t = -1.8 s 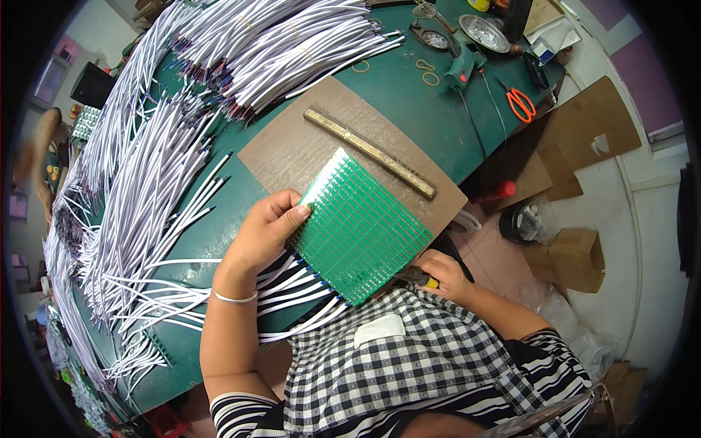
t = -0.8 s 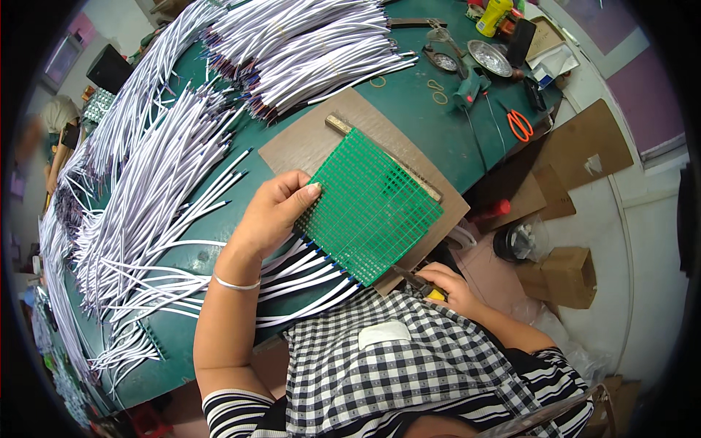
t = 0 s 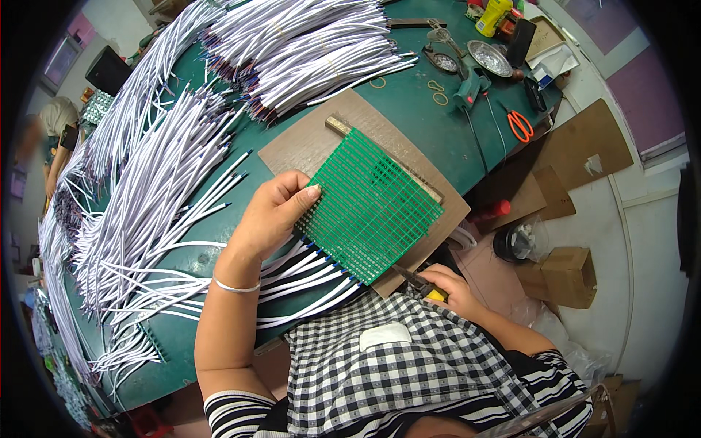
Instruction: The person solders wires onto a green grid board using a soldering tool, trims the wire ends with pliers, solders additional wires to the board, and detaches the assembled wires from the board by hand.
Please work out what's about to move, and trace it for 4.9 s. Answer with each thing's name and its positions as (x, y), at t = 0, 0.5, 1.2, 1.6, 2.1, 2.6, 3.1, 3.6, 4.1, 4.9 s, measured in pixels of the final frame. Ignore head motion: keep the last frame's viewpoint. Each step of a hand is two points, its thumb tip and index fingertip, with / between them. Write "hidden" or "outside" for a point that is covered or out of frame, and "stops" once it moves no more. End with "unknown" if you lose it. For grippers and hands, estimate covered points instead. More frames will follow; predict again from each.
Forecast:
green grid board with white wires: (367, 207) (370, 214) (372, 214) (370, 210) (371, 207) (370, 207) (370, 204) (380, 222) (368, 204) (378, 228)
yellow-handled pliers: (423, 286) (422, 291) (422, 290) (420, 289) (420, 291) (420, 288) (420, 288) (438, 264) (456, 239) (464, 199)
left hand: (318, 190)/(317, 198) (319, 192)/(319, 201) (323, 190)/(324, 200) (320, 187)/(321, 197) (320, 185)/(321, 196) (322, 184)/(322, 197) (321, 183)/(321, 194) (335, 192)/(333, 205) (324, 183)/(322, 193) (335, 216)/(330, 223)
right hand: (420, 302)/(416, 277) (416, 303)/(414, 278) (418, 304)/(412, 276) (416, 304)/(412, 277) (415, 304)/(413, 279) (415, 303)/(414, 278) (416, 302)/(414, 278) (415, 304)/(416, 278) (463, 255)/(466, 226) (463, 225)/(449, 195)

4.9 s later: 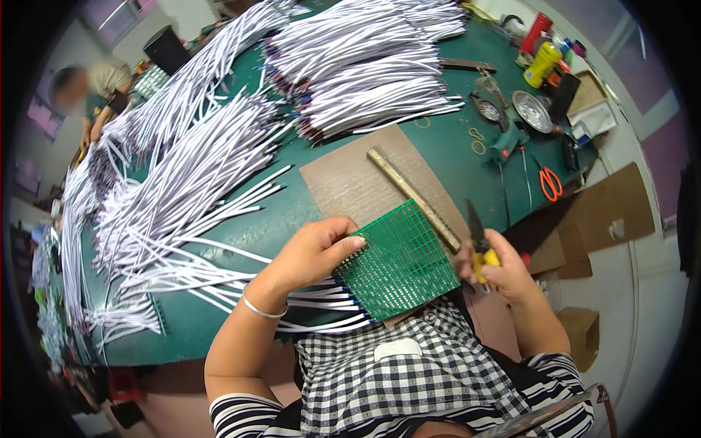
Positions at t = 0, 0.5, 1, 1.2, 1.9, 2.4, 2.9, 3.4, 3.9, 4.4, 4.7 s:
green grid board with white wires: (396, 260) (390, 276) (394, 290) (397, 273) (395, 299) (392, 301) (400, 299) (402, 298) stops
yellow-handled pliers: (481, 245) (448, 273) (454, 302) (472, 267) (451, 237) (459, 218) (470, 230) (462, 236) (457, 234) (455, 227) (454, 227)
left hand: (359, 240)/(354, 246) (354, 359)/(354, 354) (366, 330)/(353, 297) (373, 318)/(359, 285) (371, 349)/(372, 333) (348, 299)/(340, 273) (384, 280)/(378, 274) (394, 273)/(390, 266) (393, 270)/(388, 266) (393, 264)/(388, 265) (391, 264)/(387, 265)
right hand: (475, 270)/(468, 239) (433, 288)/(419, 264) (442, 304)/(428, 289) (477, 261)/(463, 258) (478, 248)/(450, 223) (483, 233)/(462, 212) (498, 233)/(469, 212) (488, 241)/(463, 225) (479, 238)/(458, 227) (478, 234)/(453, 221) (478, 233)/(453, 222)

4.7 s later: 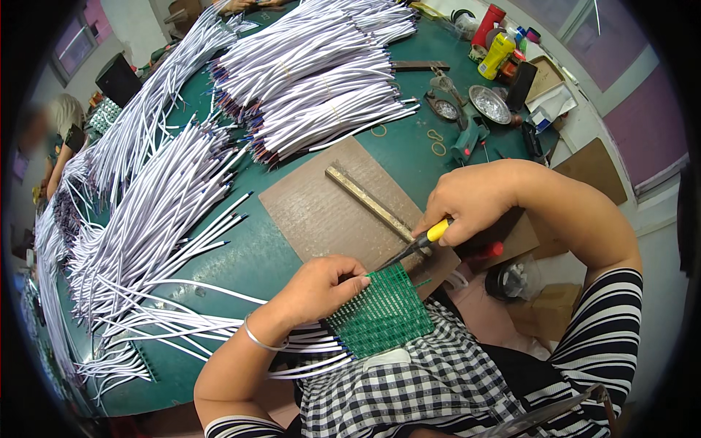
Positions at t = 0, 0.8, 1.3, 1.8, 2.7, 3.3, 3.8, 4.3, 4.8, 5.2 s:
yellow-handled pliers: (424, 239) (412, 242) (417, 232) (400, 237) (400, 235) (393, 246) (387, 246) (382, 246) stops
left hand: (366, 283)/(361, 284) (372, 272)/(368, 276) (338, 287)/(334, 287) (340, 289)/(332, 289) (341, 290)/(336, 287) (336, 291)/(335, 285) (332, 294)/(330, 286) stops
right hand: (449, 243)/(422, 234) (441, 237)/(415, 224) (444, 232)/(416, 216) (427, 238)/(395, 224) (427, 235)/(399, 225) (424, 241)/(394, 227) (413, 249)/(385, 231) (408, 244)/(380, 232) (405, 253)/(381, 241) (404, 252)/(387, 242)

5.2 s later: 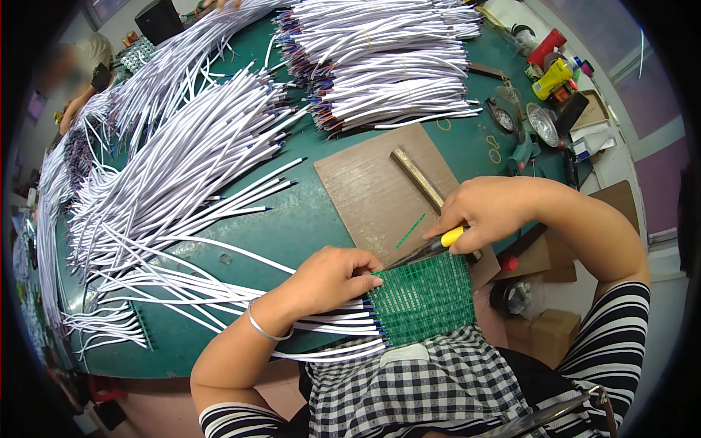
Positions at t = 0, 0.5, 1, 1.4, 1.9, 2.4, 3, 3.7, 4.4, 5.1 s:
green grid board with white wires: (423, 298) (422, 301) (421, 298) (422, 300) (422, 299) (422, 300) (418, 295) (406, 291) (408, 291) (406, 203)
yellow-handled pliers: (437, 243) (434, 251) (434, 240) (440, 243) (437, 244) (438, 251) (451, 210) (445, 160) (453, 164) (453, 164)
brass bar: (423, 185) (423, 185) (423, 185) (423, 185) (423, 185) (423, 185) (423, 185) (423, 185) (396, 167) (352, 147)
thin green board strip: hidden hidden hidden hidden hidden hidden (391, 220) (427, 211) (427, 211) hidden
left hand: (376, 284)/(375, 275) (378, 282)/(376, 275) (376, 280)/(373, 275) (376, 281)/(371, 276) (376, 282)/(373, 275) (375, 281)/(373, 276) (367, 282)/(368, 273) (397, 205)/(389, 196) (357, 274)/(346, 271) (328, 184)/(320, 191)
right hand: (462, 251)/(442, 237) (459, 255)/(435, 238) (460, 244)/(437, 222) (467, 250)/(439, 232) (464, 245)/(434, 230) (461, 254)/(436, 235) (477, 217)/(457, 191) (450, 171)/(457, 144) (416, 190)/(413, 168) (437, 300)/(430, 262)

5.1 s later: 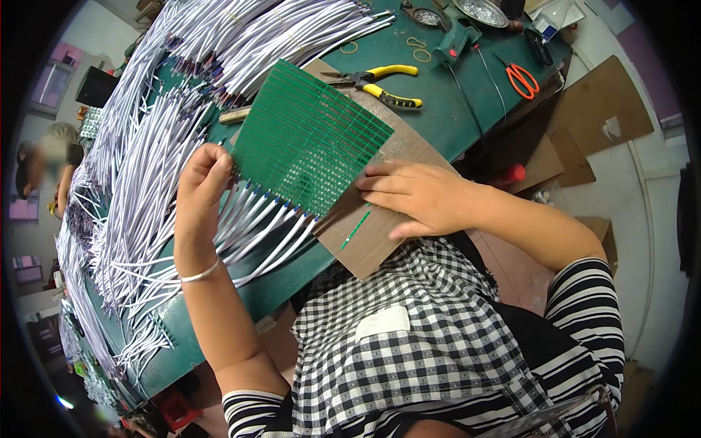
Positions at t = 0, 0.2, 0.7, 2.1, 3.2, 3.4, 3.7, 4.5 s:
green grid board with white wires: (310, 140) (314, 139) (316, 147) (316, 147) (316, 147) (316, 147) (316, 147) (330, 153)
left hand: (228, 156)/(228, 164) (248, 143)/(248, 151) (374, 274)/(357, 233) (456, 360)/(452, 370) unknown
right hand: (395, 232)/(370, 192) (412, 240)/(384, 204) (429, 236)/(415, 233) (541, 221)/(528, 219) unknown

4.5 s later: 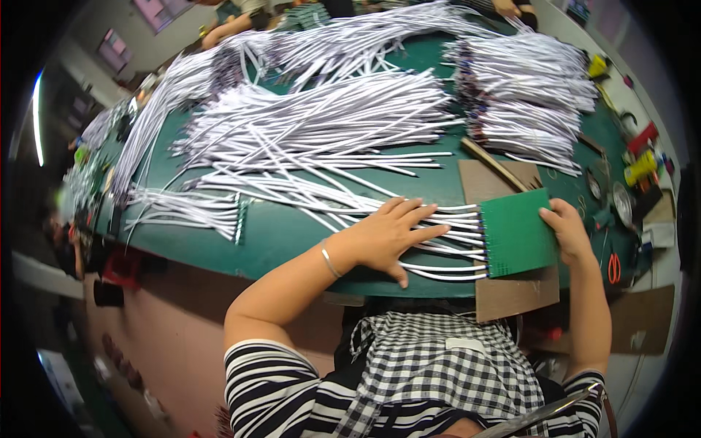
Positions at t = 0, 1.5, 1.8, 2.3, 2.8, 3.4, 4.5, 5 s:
green grid board with white wires: (517, 232) (634, 171) (513, 192) (494, 239) (486, 244) (482, 265) (486, 270) (486, 270)
brass bar: (496, 165) (496, 165) (496, 165) (495, 170) (480, 156) (491, 235) (491, 259) (491, 259)
green soldering gun: (601, 217) (601, 217) (601, 217) (601, 217) (601, 217) (601, 217) (601, 217) (632, 236)
left hand: (399, 283)/(445, 226) (235, 34)/(230, 23) (234, 172)/(235, 165) (386, 214)/(396, 190) (431, 213)/(423, 204) (429, 241)/(422, 239) (448, 224)/(449, 223) (444, 231)/(458, 226)
right hand: (543, 212)/(541, 211) (654, 215)/(657, 195) (546, 205)/(544, 199) (522, 206)/(521, 193) (494, 180)/(499, 170) (490, 262)/(502, 248) (604, 217)/(599, 220) (629, 235)/(629, 237)

